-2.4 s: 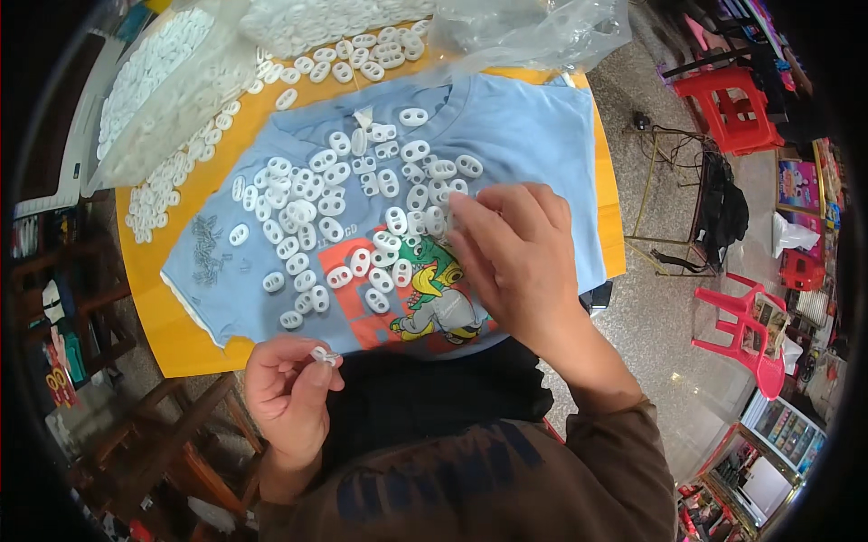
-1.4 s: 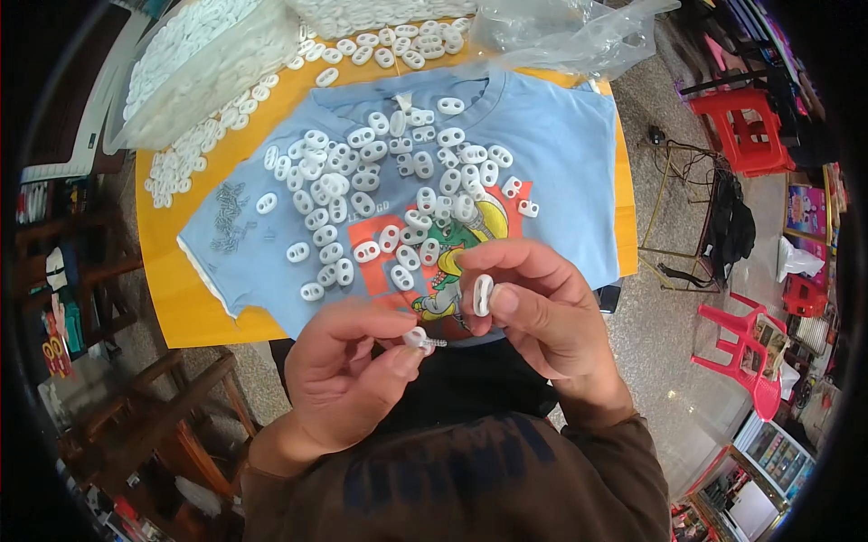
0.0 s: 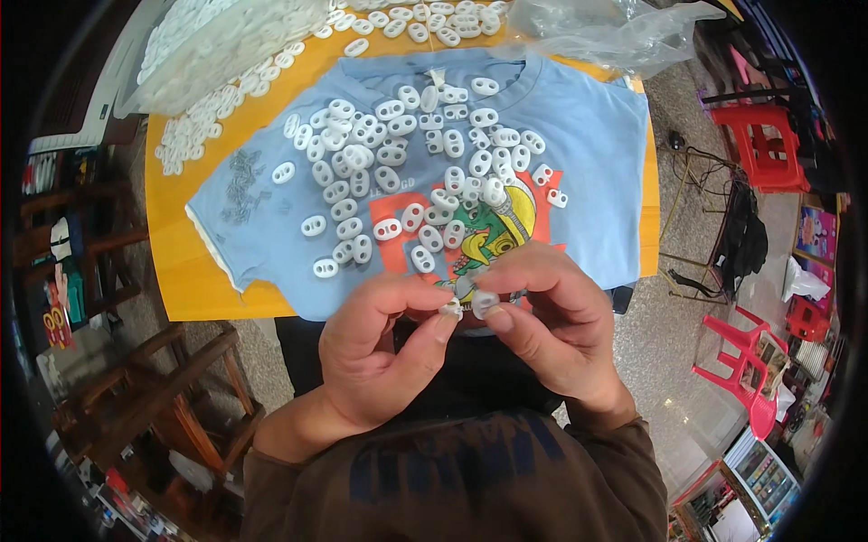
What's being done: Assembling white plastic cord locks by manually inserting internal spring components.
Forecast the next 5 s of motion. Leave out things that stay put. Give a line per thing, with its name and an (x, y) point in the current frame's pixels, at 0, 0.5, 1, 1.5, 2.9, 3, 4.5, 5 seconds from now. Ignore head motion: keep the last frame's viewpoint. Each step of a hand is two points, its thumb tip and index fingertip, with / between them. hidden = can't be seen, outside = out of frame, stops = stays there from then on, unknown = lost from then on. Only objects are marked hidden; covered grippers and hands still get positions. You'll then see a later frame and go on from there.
white cord lock insert with spring: (453, 309) (459, 311) (458, 315) (459, 323) (473, 407) (473, 412) (482, 448) (486, 447)
white oval cord lock housing: (484, 304) (477, 302) (472, 302) (476, 310) (487, 410) (487, 415) (491, 462) (491, 461)
left hand: (446, 323)/(437, 293) (451, 326)/(445, 295) (451, 335)/(444, 287) (452, 340)/(445, 291) (466, 421)/(460, 365) (466, 429)/(460, 374) (468, 459)/(458, 438) (475, 457)/(458, 437)
right hand: (492, 320)/(485, 285) (484, 323)/(477, 288) (486, 319)/(471, 281) (488, 328)/(473, 280) (494, 426)/(481, 392) (494, 433)/(477, 397) (515, 482)/(469, 439) (512, 484)/(465, 442)

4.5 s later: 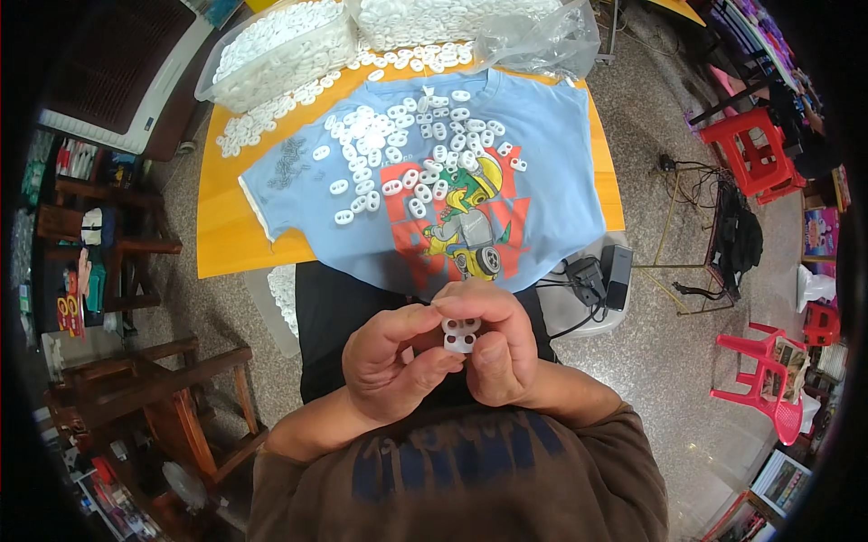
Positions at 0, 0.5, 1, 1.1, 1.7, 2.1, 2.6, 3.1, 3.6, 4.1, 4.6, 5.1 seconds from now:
white cord lock insert with spring: (460, 343) (464, 345) (459, 330) (458, 328) (451, 323) (451, 322) (450, 323) (446, 323) (450, 326) (449, 329) (453, 318) hidden
white oval cord lock housing: (461, 325) (463, 330) (462, 315) (465, 312) (455, 303) (454, 300) (452, 305) (450, 307) (452, 309) (463, 302) (472, 285) (435, 182)
left hand: (448, 362)/(435, 321) (456, 365)/(435, 320) (457, 349)/(430, 302) (453, 346)/(433, 311) (440, 325)/(430, 319) (437, 325)/(429, 318) (440, 326)/(432, 318) (432, 321)/(432, 316) (435, 326)/(434, 318) (433, 326)/(432, 317) (445, 340)/(437, 321) (396, 220)/(391, 215)
right hand: (488, 352)/(440, 299) (486, 362)/(438, 311) (482, 345)/(443, 299) (472, 336)/(449, 287) (471, 312)/(452, 286) (465, 309)/(454, 277) (469, 323)/(450, 288) (463, 318)/(454, 284) (459, 325)/(454, 292) (473, 316)/(462, 283) (501, 293)/(473, 261) (456, 193)/(438, 179)

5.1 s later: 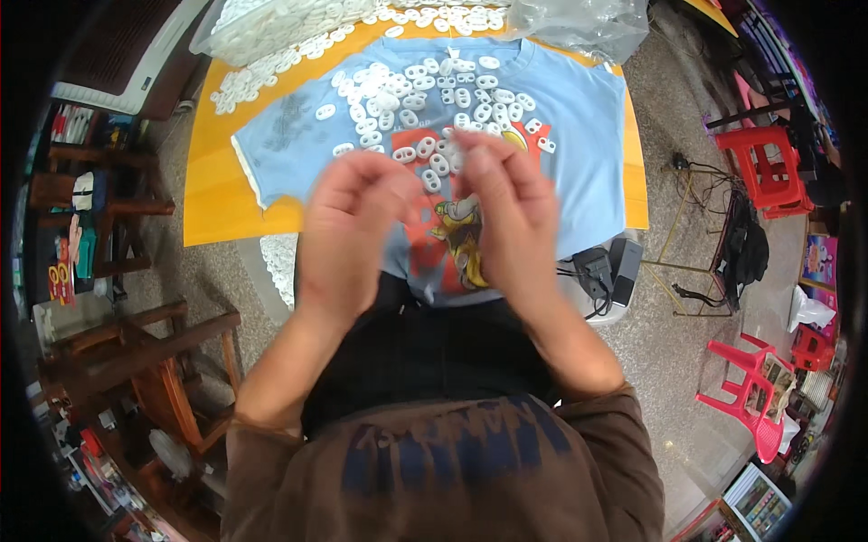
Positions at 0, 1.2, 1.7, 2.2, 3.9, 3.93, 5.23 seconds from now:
white oval cord lock housing: (457, 152) (538, 234) (512, 245) (521, 219) (468, 316) stops
left hand: (406, 191)/(401, 186) (402, 293)/(401, 290) (402, 308)/(401, 305) (398, 298)/(401, 298) (419, 345)/(426, 324) (419, 345)/(428, 325) (413, 340)/(430, 326)
right hand: (482, 166)/(460, 148) (559, 241)/(543, 214) (532, 249)/(517, 227) (539, 225)/(523, 203) (496, 331)/(466, 306) (497, 329)/(468, 305) (491, 316)/(464, 294)

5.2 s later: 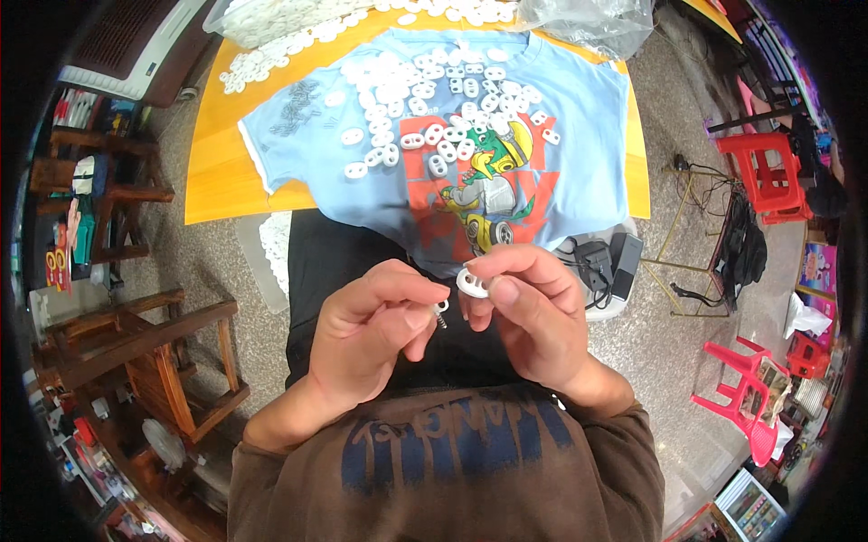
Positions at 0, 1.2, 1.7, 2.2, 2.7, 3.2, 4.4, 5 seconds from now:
white cord lock insert with spring: (439, 310) (449, 321) (448, 320) (446, 313) (452, 316) (454, 324) (459, 348) (461, 341)
white oval cord lock housing: (473, 283) (461, 291) (457, 291) (446, 297) (457, 299) (462, 307) (464, 333) (465, 331)
left hand: (421, 314)/(439, 298) (442, 317)/(433, 294) (441, 315)/(429, 291) (439, 314)/(422, 284) (440, 328)/(439, 268) (439, 330)/(443, 263) (455, 364)/(451, 316) (460, 351)/(448, 312)
right hand: (500, 289)/(474, 266) (488, 300)/(466, 273) (474, 306)/(464, 279) (466, 311)/(455, 287) (473, 311)/(459, 286) (459, 335)/(458, 290) (468, 373)/(462, 322) (473, 362)/(466, 314)

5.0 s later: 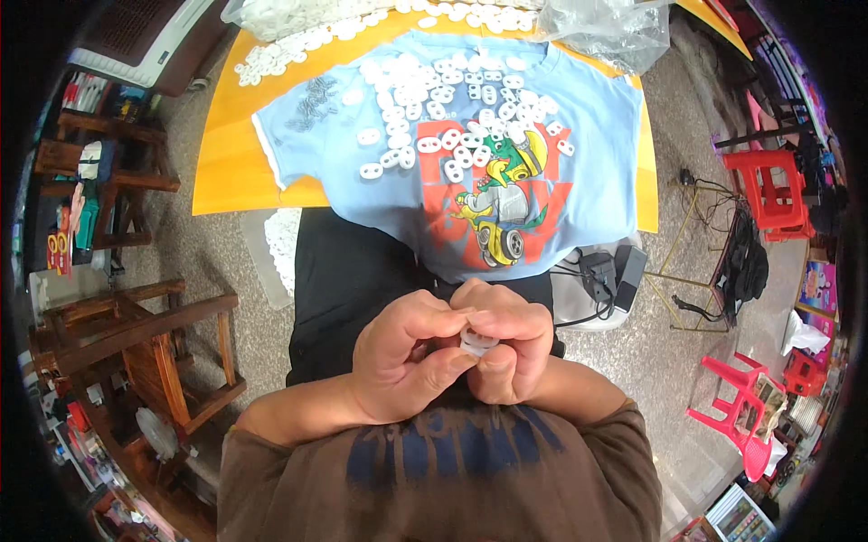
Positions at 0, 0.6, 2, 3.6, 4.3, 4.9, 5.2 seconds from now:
white oval cord lock housing: (429, 144) (429, 144) (429, 144) (429, 144) (430, 148) (464, 166) (600, 105)
left hand: (470, 357)/(461, 318) (466, 350)/(457, 321) (282, 284)/(283, 283) (356, 220)/(362, 195) (423, 164)/(423, 143) (439, 193)/(449, 159) (283, 99)/(283, 76)
right hand: (484, 369)/(480, 321) (481, 371)/(473, 323) (400, 321)/(396, 311) (557, 408)/(531, 385) (498, 200)/(488, 188) (468, 188)/(469, 156) (604, 116)/(606, 109)

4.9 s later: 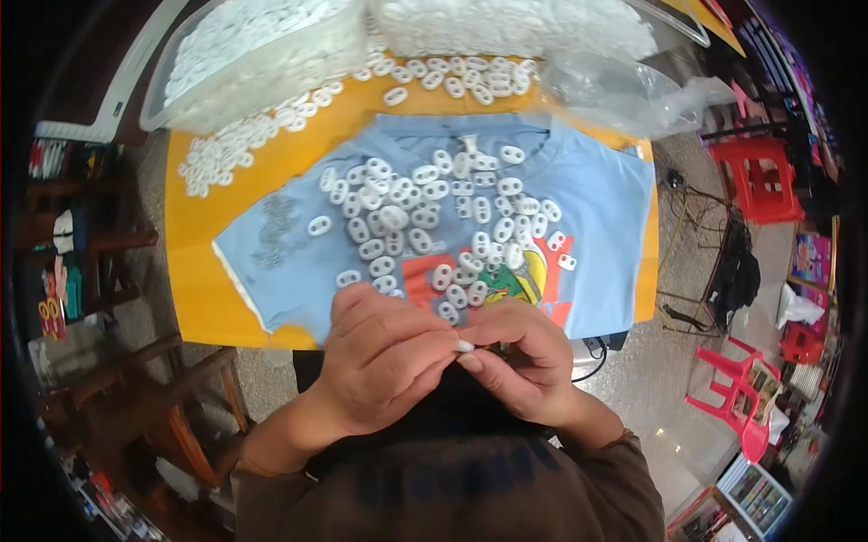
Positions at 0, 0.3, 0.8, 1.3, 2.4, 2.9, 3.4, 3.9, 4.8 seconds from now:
white oval cord lock housing: (464, 346) (615, 215) (589, 175) (580, 184) (587, 185) hidden hidden hidden hidden
white two-hole cord lock insert: (464, 207) (464, 207) (464, 207) hidden hidden (257, 292) hidden hidden hidden
left hand: (438, 351)/(448, 345) (241, 227)/(235, 193) (238, 213)/(238, 185) (446, 211)/(466, 200) (380, 334)/(380, 326) (260, 300)/(245, 286) (274, 303)/(259, 287) (276, 307)/(263, 288) (270, 291)/(257, 281)
right hand: (468, 354)/(469, 329) (616, 226)/(620, 217) (592, 181)/(600, 172) (588, 191)/(598, 184) (593, 199)/(599, 186) (428, 268)/(382, 239) (384, 257)/(345, 240) (373, 257)/(345, 237) (343, 246)/(344, 245)

